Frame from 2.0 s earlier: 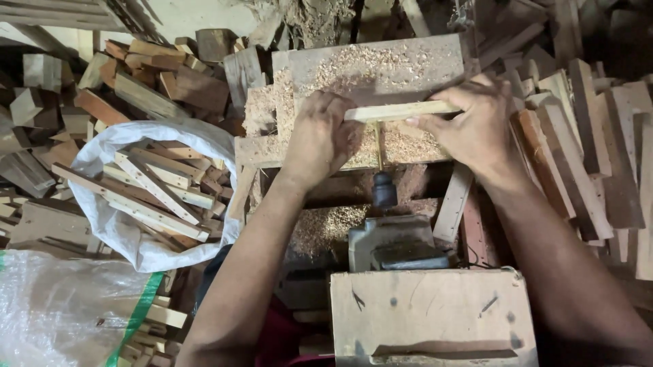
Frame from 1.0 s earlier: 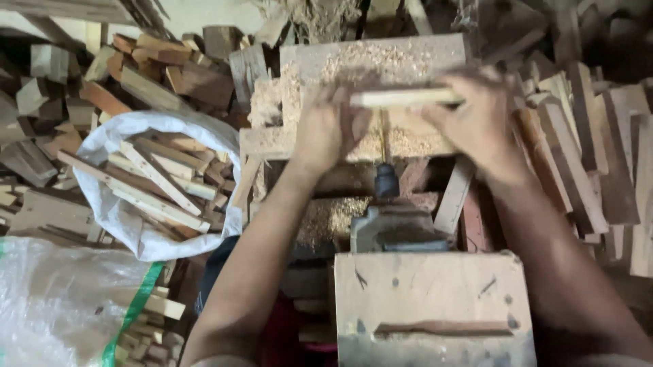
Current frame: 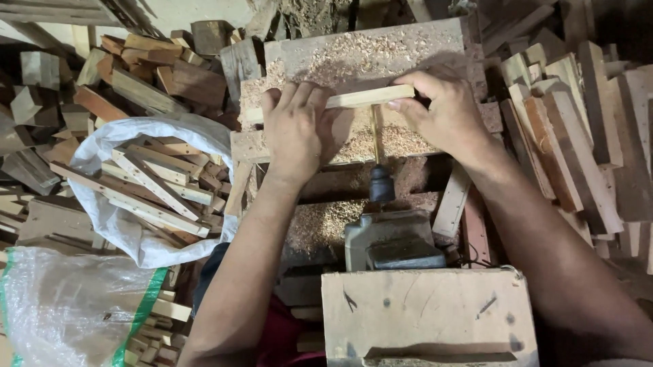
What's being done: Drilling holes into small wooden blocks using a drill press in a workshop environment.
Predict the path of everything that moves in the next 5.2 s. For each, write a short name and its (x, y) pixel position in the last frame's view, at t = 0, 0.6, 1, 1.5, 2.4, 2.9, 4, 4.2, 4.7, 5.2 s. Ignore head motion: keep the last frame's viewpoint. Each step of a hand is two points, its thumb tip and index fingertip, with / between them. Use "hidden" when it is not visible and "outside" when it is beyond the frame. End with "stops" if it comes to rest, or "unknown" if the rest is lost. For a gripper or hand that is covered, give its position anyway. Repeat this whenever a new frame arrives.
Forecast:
pale wooden slat: (330, 103) (328, 104) (328, 106) (328, 108) (327, 110) (329, 119) (157, 168) (152, 160) stops
white woven sack: (151, 190) (151, 190) (151, 190) (151, 190) (151, 190) (151, 190) (151, 190) (151, 190) (131, 176) (156, 173)
left hand: (337, 105)/(329, 91) (331, 99)/(327, 94) (330, 104)/(326, 97) (333, 107)/(326, 99) (355, 114)/(338, 97) (348, 125)/(339, 112) (147, 173)/(155, 176) (119, 201)/(103, 219) (30, 163)/(46, 174) (144, 113)/(92, 77)
right hand: (397, 98)/(395, 85) (396, 100)/(395, 86) (394, 102)/(394, 90) (394, 104)/(394, 90) (395, 108)/(394, 93) (398, 116)/(395, 103) (425, 88)/(424, 61) (425, 85)/(423, 61) (426, 85)/(425, 62) (422, 86)/(418, 70)

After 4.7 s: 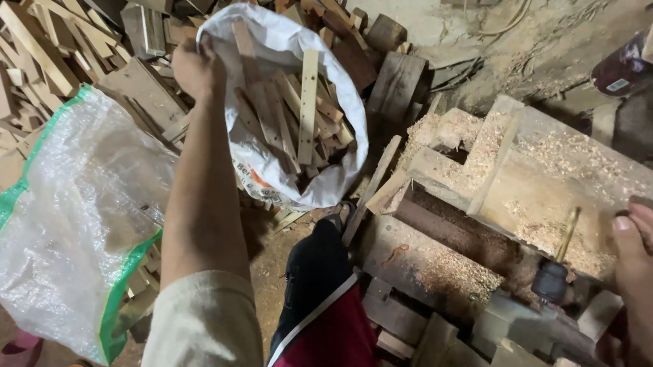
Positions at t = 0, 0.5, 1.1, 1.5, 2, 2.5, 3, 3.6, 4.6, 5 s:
white woven sack: (283, 110) (290, 118) (289, 119) (278, 110) (277, 121) (299, 109) stops
wooden slat with dark edge: hidden hidden hidden hidden hidden hidden outside outside (593, 218) (589, 217)
left hand: (204, 36)/(204, 54) (324, 65)/(313, 8) (294, 176)/(248, 192) (248, 131)/(248, 112) (258, 158)/(264, 163) (449, 182)/(440, 180) (550, 202)/(548, 195) (544, 190)/(554, 174) (557, 206)/(571, 200) (557, 206)/(567, 199)
right hand: (624, 227)/(634, 207) (631, 229)/(628, 210) (637, 234)/(642, 215) (634, 229)/(640, 213) (626, 227)/(634, 209) outside outside outside (598, 232)/(634, 231) (604, 233)/(633, 231)

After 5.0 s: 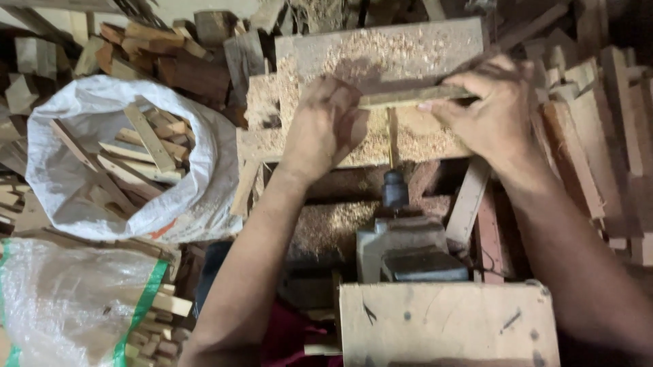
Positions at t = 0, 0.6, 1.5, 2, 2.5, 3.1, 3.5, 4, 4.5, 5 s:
wooden slat with dark edge: (396, 98) (395, 100) (398, 97) (398, 104) (396, 108) (393, 109) (394, 106) (393, 86) (343, 103) (343, 106)
left hand: (356, 110)/(358, 98) (351, 122)/(356, 105) (350, 111)/(354, 107) (354, 121)/(354, 111) (358, 123)/(355, 114) (362, 115)/(359, 105) (361, 124)/(355, 110) (328, 121)/(329, 93) (365, 111)/(353, 97) (369, 110)/(356, 98)
right hand: (428, 100)/(444, 84) (419, 105)/(443, 87) (425, 99)/(445, 88) (420, 109)/(446, 94) (426, 110)/(444, 95) (431, 103)/(449, 87) (429, 107)/(445, 93) (452, 93)/(465, 60) (419, 105)/(421, 88) (418, 102)/(418, 87)

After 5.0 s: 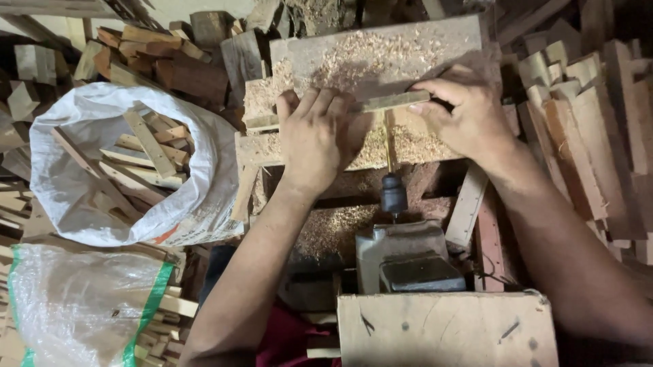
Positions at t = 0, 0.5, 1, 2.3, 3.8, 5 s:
wooden slat with dark edge: (338, 110) (336, 110) (336, 111) (338, 114) (114, 153) (143, 158)
left hand: (364, 114)/(351, 103) (365, 108)/(349, 103) (365, 114)/(351, 101) (366, 114)/(350, 109) (166, 160)/(141, 156) (337, 125)/(342, 110)
right hand: (415, 104)/(414, 88) (414, 104)/(411, 90) (413, 107)/(413, 92) (416, 109)/(414, 96) (442, 105)/(443, 79) outside

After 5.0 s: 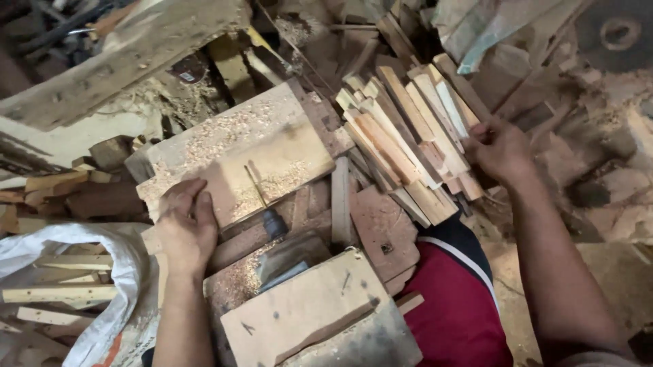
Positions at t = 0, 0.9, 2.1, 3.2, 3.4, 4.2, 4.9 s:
short wooden slat: (455, 110) (247, 160) (257, 158) (216, 173) (211, 176) (208, 183) (208, 187)
left hand: (206, 197)/(205, 184) (232, 180)/(226, 163) (229, 178)/(227, 171) (230, 177)/(215, 170) (228, 176)/(217, 171) (218, 179)/(216, 171) (218, 185)/(222, 177)
right hand: (468, 146)/(473, 139) (288, 150)/(278, 138) (271, 156)/(278, 144) (263, 157)/(246, 144) (260, 159)/(245, 147) (257, 160)/(251, 155) (256, 163)/(244, 152)

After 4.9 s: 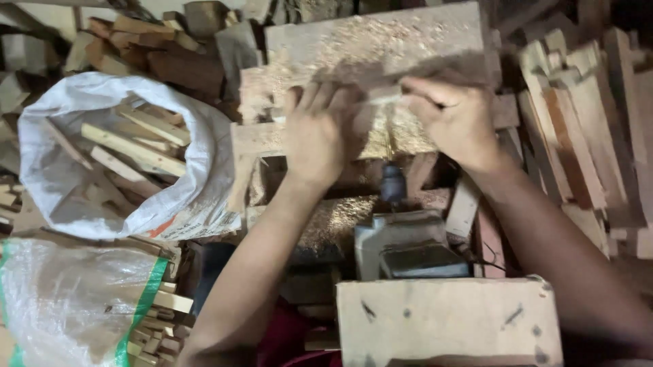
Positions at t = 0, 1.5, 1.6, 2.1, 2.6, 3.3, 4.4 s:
short brownish wooden slat: hidden outside outside (408, 81) (413, 88) (413, 94) (371, 91)
left hand: (350, 106)/(360, 99) (325, 108)/(327, 90) (325, 108)/(328, 87) (360, 106)/(369, 96) (367, 106)/(371, 90) (369, 103)/(372, 91) (357, 115)/(358, 83)
right hand: (406, 97)/(401, 78) outside outside (476, 95)/(467, 73) (426, 95)/(441, 75) (424, 100)/(443, 82) (426, 94)/(418, 74)

